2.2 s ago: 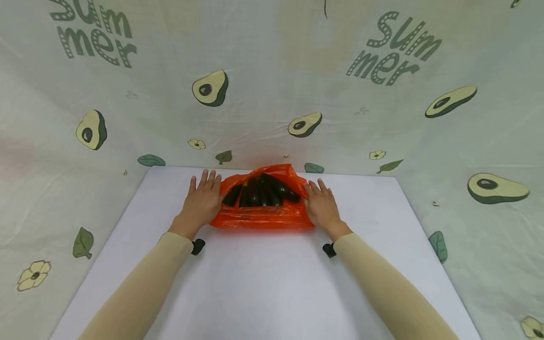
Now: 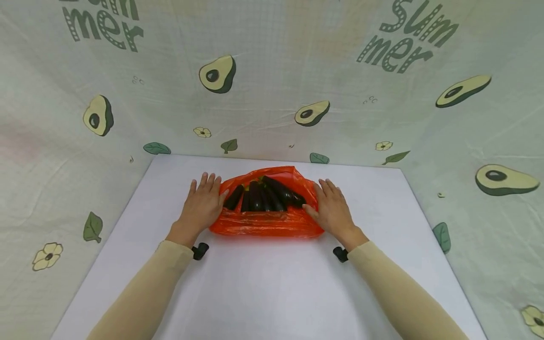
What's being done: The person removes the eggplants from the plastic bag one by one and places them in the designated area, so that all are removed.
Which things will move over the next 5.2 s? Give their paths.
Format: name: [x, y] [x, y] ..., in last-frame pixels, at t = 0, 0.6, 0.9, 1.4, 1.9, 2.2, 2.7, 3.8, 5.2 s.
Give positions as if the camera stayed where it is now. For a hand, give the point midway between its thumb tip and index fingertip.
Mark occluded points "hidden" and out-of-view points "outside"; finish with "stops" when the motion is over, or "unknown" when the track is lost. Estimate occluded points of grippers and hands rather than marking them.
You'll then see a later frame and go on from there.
dark purple eggplant with green stem: [278, 187] [278, 187] [272, 184] [269, 184] [272, 186] [279, 185] [286, 190] [304, 185] [343, 189]
right hand: [311, 195] [278, 187] [272, 185] [268, 183] [275, 185] [277, 183] [286, 183] [305, 175] [350, 178]

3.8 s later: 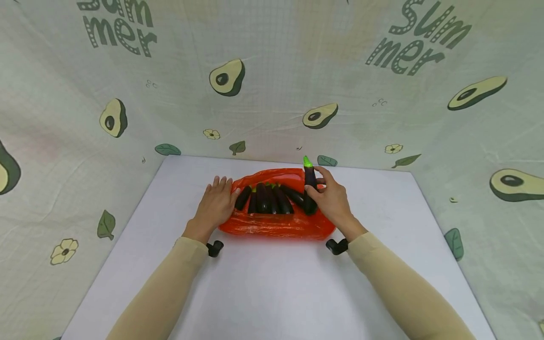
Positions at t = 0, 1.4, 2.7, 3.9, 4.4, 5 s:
dark purple eggplant with green stem: [310, 187] [351, 191] [344, 195] stops
right hand: [312, 177] [358, 180] [349, 187] [343, 171] [291, 184] [288, 190]

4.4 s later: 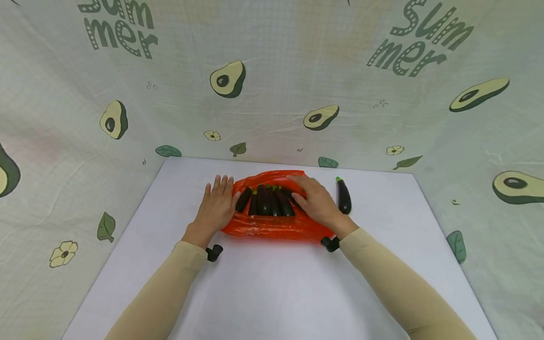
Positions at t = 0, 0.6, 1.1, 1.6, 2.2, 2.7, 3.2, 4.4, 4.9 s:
dark purple eggplant with green stem: [290, 194] [290, 194] [291, 194] [291, 194] [293, 190] [300, 191] [316, 186] [364, 184] [362, 190]
right hand: [292, 186] [289, 191] [292, 192] [293, 195] [295, 191] [301, 186] [318, 180] [371, 176] [368, 183]

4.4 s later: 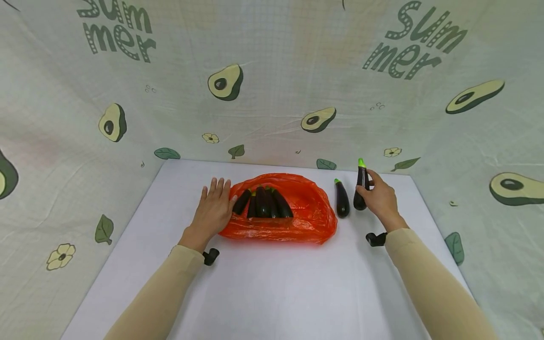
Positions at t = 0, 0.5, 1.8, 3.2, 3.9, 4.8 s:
dark purple eggplant with green stem: [361, 186] [359, 192] [354, 199] stops
right hand: [368, 178] [366, 184] [360, 192] [305, 181] [276, 198] [283, 200]

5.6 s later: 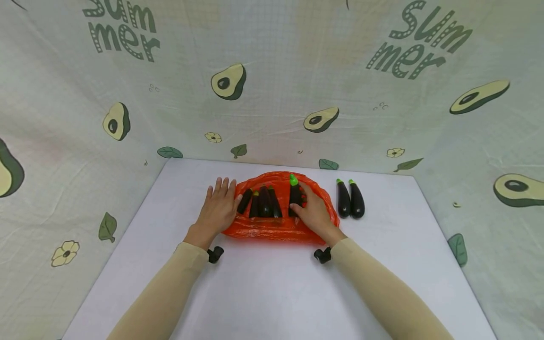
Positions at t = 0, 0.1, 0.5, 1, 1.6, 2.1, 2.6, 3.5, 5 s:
dark purple eggplant with green stem: [295, 196] [296, 196] [298, 193] [306, 188] [322, 183] [354, 173] [372, 181] [374, 198] [368, 201]
right hand: [296, 194] [297, 193] [301, 188] [310, 183] [328, 177] [362, 167] [381, 173] [381, 192] [379, 190]

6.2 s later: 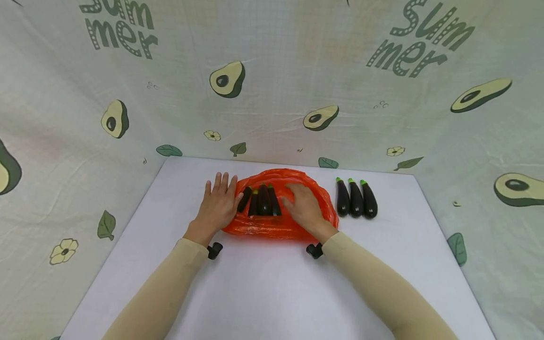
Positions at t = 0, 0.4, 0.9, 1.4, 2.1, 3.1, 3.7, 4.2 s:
dark purple eggplant with green stem: [275, 202] [273, 200] [278, 201] [278, 198] [276, 193] [291, 191] [304, 187] [321, 185]
right hand: [286, 192] [275, 199] [287, 197] [280, 194] [279, 196] [295, 186] [309, 182] [327, 180]

